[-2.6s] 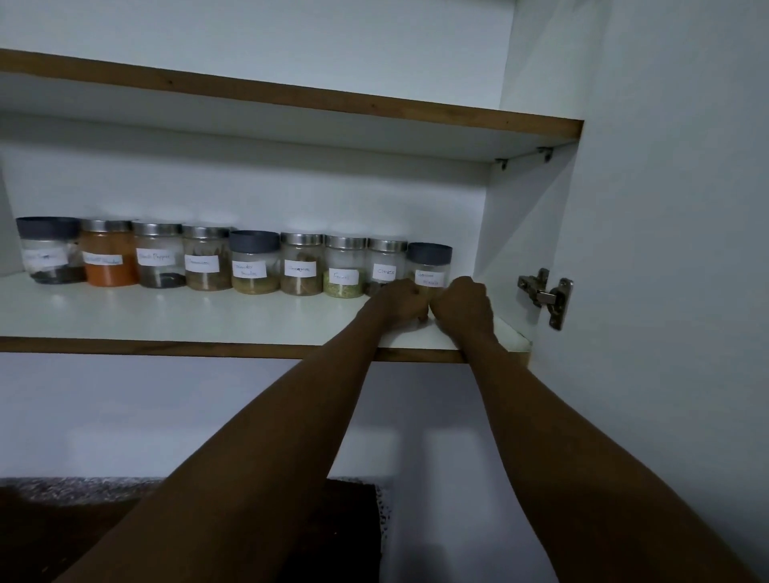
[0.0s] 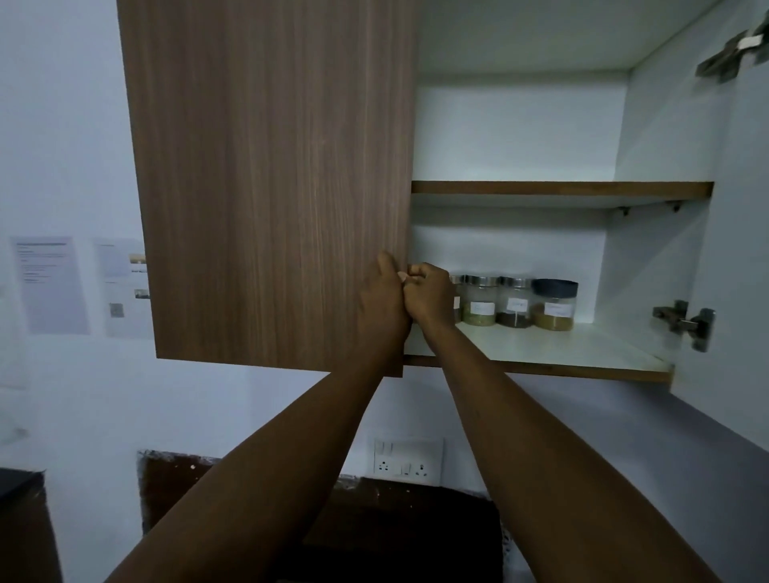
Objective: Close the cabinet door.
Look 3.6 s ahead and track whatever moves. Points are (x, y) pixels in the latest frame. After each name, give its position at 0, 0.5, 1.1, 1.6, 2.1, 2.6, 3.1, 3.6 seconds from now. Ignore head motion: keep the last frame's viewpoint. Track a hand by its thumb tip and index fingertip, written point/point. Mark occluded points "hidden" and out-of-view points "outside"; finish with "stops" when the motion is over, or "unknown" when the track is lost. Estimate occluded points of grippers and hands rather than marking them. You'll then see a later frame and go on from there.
brown wooden cabinet door with white inner face: (735, 228) (735, 228) (735, 228) outside (623, 149) (570, 178) (565, 188) (565, 188)
left hand: (396, 287)/(381, 267) (463, 296)/(429, 249) unknown
right hand: (404, 277)/(403, 284) (462, 283)/(491, 249) unknown

